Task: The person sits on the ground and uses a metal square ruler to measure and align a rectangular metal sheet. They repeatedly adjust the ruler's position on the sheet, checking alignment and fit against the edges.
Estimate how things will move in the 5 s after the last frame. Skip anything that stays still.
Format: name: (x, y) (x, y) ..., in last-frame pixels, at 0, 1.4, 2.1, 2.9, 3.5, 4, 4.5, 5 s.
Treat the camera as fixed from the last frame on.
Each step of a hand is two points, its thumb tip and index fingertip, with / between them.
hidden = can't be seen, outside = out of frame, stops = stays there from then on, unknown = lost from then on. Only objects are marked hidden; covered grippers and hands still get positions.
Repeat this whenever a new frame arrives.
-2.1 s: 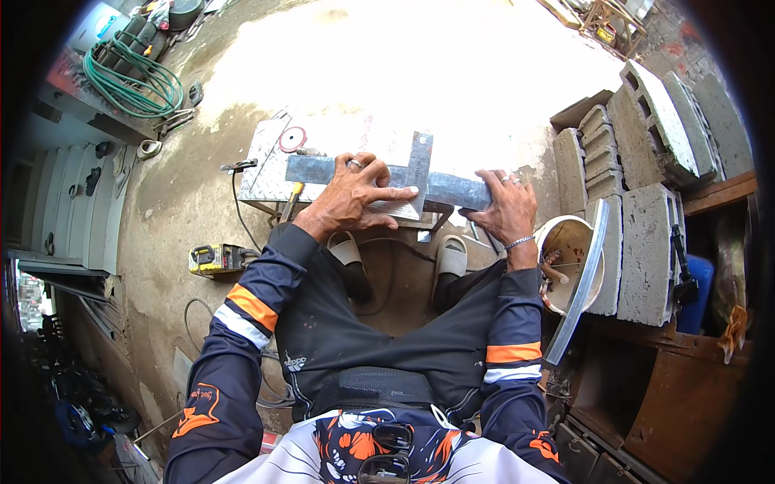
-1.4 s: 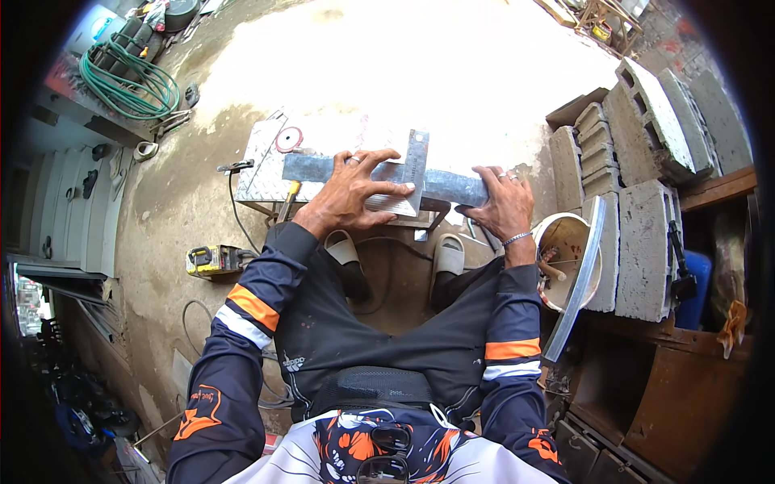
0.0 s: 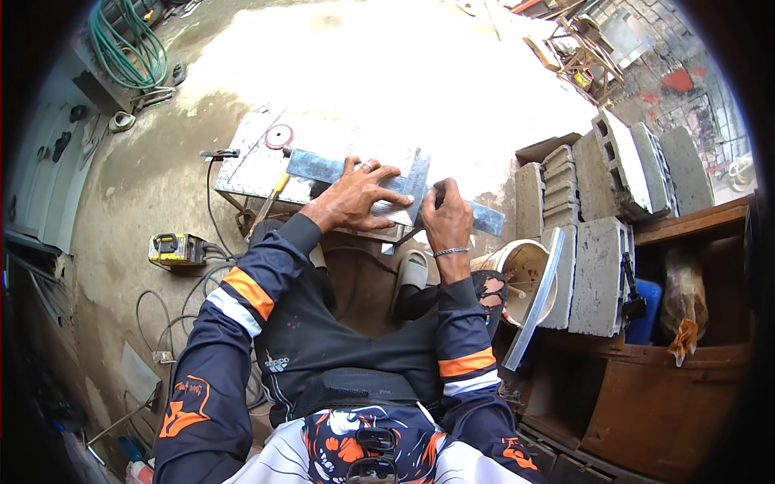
rectangular sheet metal tray: (395, 189) (394, 188) (397, 190) (403, 198) (405, 203) (403, 196) stops
small metal try square: (412, 191) (412, 190) (411, 198) (552, 310) (525, 319) (531, 321) stops
left hand: (387, 222)/(408, 204) (388, 222)/(408, 205) (385, 217)/(404, 195) (395, 191)/(402, 153) (394, 188)/(396, 154) (399, 190)/(405, 158) (397, 200)/(402, 159) (401, 202)/(409, 154)
right hand: (432, 192)/(438, 189) (426, 195)/(431, 195) (408, 223)/(398, 221) (551, 321)/(546, 323) (532, 324)/(531, 328) (548, 310)/(553, 308) (535, 310)/(540, 307) (546, 303)/(561, 298)

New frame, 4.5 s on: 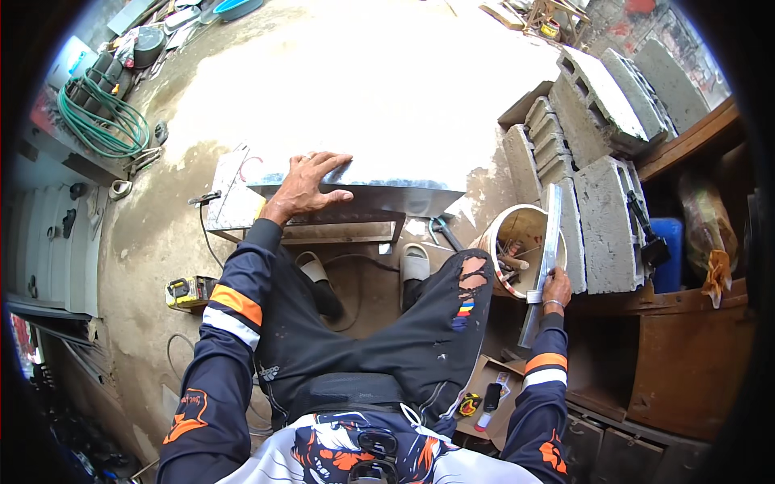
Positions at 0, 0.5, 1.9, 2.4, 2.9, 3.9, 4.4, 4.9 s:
rectangular sheet metal tray: (361, 194) (367, 193) (381, 183) (371, 177) (366, 189) (352, 179) stops
left hand: (351, 198)/(349, 158) (358, 199)/(354, 151) (341, 171)/(347, 125) (320, 168)/(326, 151) (315, 200)/(317, 198) (244, 235)/(237, 232) (218, 160)/(214, 165) (236, 172)/(241, 168)
right hand: (549, 278)/(553, 274) (558, 268)/(573, 259) (450, 192)/(454, 195) (448, 204)/(444, 197) (419, 235)/(413, 227) (288, 201)/(291, 185) (245, 206)/(251, 185) (246, 210)/(255, 193)

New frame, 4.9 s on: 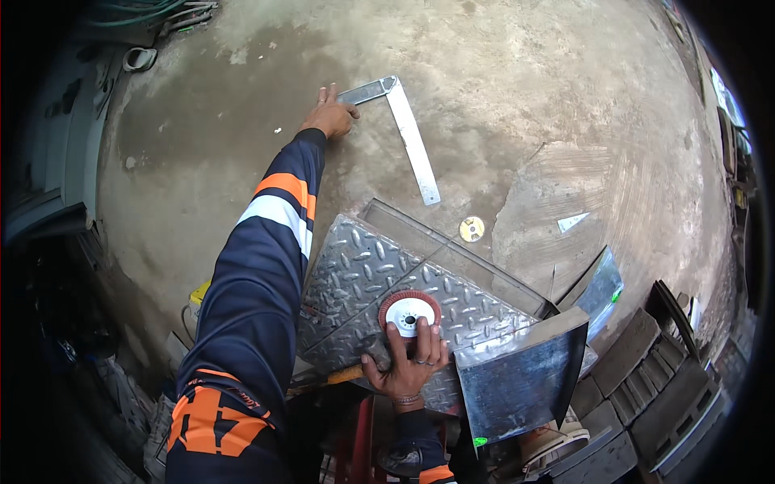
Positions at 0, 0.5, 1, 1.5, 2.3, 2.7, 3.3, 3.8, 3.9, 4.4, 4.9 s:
rectangular sheet metal tray: (521, 381) (521, 381) (521, 381) (521, 381) (521, 381) (521, 381) (527, 346) (521, 445) (515, 451) (509, 428) (501, 428)
large metal try square: (401, 111) (390, 137) (398, 148) (378, 147) outside outside outside outside outside outside outside
left hand: (340, 122)/(352, 113) (323, 147)/(327, 142) (348, 164)/(331, 149) (324, 131)/(319, 125) outside outside outside outside outside outside outside
right hand: (365, 355)/(390, 327) (364, 354)/(390, 324) (360, 351)/(384, 321) (355, 346)/(379, 316) outside outside (480, 416)/(485, 412) outside outside (497, 481)/(491, 478) (488, 481)/(483, 477)

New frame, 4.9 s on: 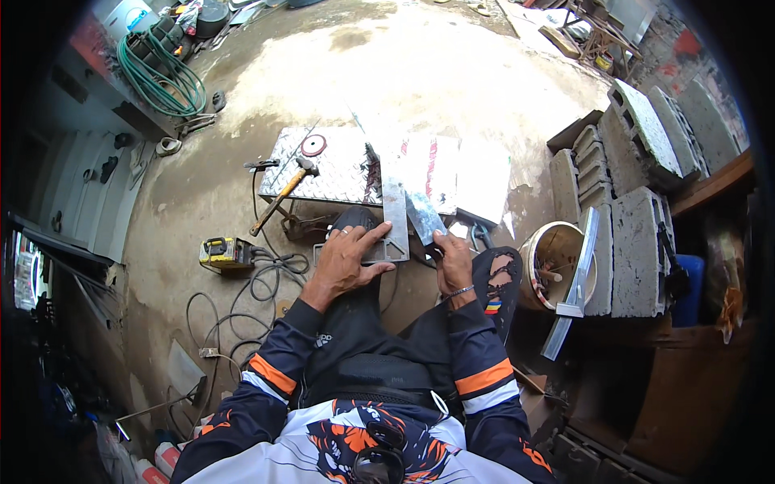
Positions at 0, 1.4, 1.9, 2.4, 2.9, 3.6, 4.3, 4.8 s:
rectangular sheet metal tray: (406, 188) (412, 205) (414, 205) (414, 206) (416, 210) (417, 219) (426, 226) (416, 221)
large metal try square: (394, 212) (400, 218) (398, 216) (399, 209) (413, 216) (409, 224) (411, 231) (396, 227)
left hand: (393, 269)/(389, 223) (396, 261)/(399, 225) (394, 262)/(398, 228) (397, 263)/(405, 226) (404, 288)/(418, 253) (410, 283)/(413, 250) (403, 291)/(410, 256) (396, 298)/(401, 261)
right hand: (436, 232)/(427, 232) (428, 239)/(420, 229) (426, 242)/(417, 234) (427, 241)/(419, 232) (439, 261)/(431, 258) (446, 259)/(436, 261) (434, 262)/(435, 240) (433, 268)/(437, 245)

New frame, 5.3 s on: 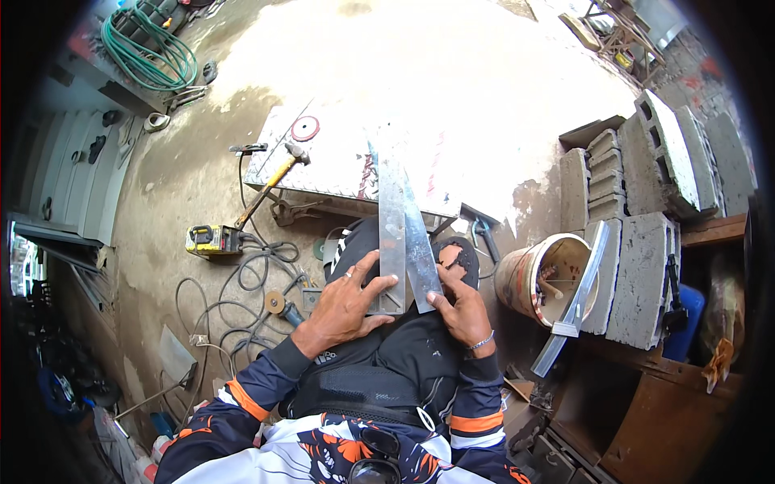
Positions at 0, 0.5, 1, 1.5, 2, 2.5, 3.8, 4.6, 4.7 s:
rectangular sheet metal tray: (412, 224) (411, 222) (420, 233) (431, 238) (427, 233) (425, 236) (420, 229) (403, 211) (403, 211)
large metal try square: (392, 240) (397, 231) (404, 238) (415, 241) (411, 242) (409, 240) (414, 240) (407, 241) (407, 241)
left hand: (391, 320)/(394, 279) (410, 319)/(401, 254) (411, 313)/(406, 257) (419, 324)/(421, 261) (414, 319)/(421, 263) (411, 313)/(418, 258) (410, 319)/(426, 270) (414, 235)/(393, 225) (414, 237)/(393, 224)
right hand: (431, 295)/(437, 267) (431, 284)/(430, 273) (439, 276)/(437, 270) (439, 273)/(436, 266) (435, 273)/(431, 263) (434, 271)/(430, 261) (424, 280)/(427, 262) stops

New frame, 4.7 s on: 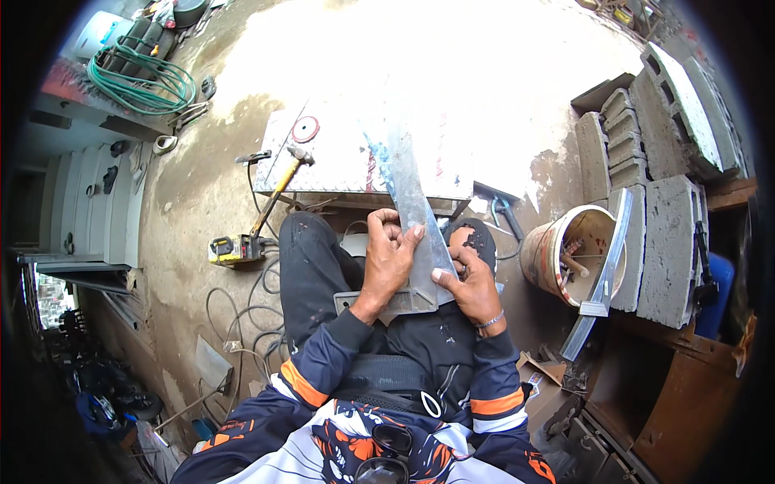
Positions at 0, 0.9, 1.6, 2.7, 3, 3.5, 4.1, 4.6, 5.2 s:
rectangular sheet metal tray: (406, 202) (387, 180) (388, 180) (428, 212) (438, 214) (443, 213) (440, 216) stops
large metal try square: (414, 232) (413, 229) (416, 231) (427, 248) (426, 239) (426, 235) (427, 243) stops
left hand: (420, 227)/(398, 217) (421, 230)/(401, 236) (423, 217)/(405, 235) (427, 205)/(403, 221) (428, 195)/(405, 212) (432, 181)/(409, 199) (431, 189)/(404, 210) (431, 208)/(404, 215) (431, 204)/(406, 216)
right hand: (433, 276)/(438, 259) (437, 279)/(440, 264) (439, 280)/(445, 263) (440, 265)/(442, 234) (438, 254)/(438, 227) (436, 242)/(434, 215) (435, 249)/(434, 220) stops

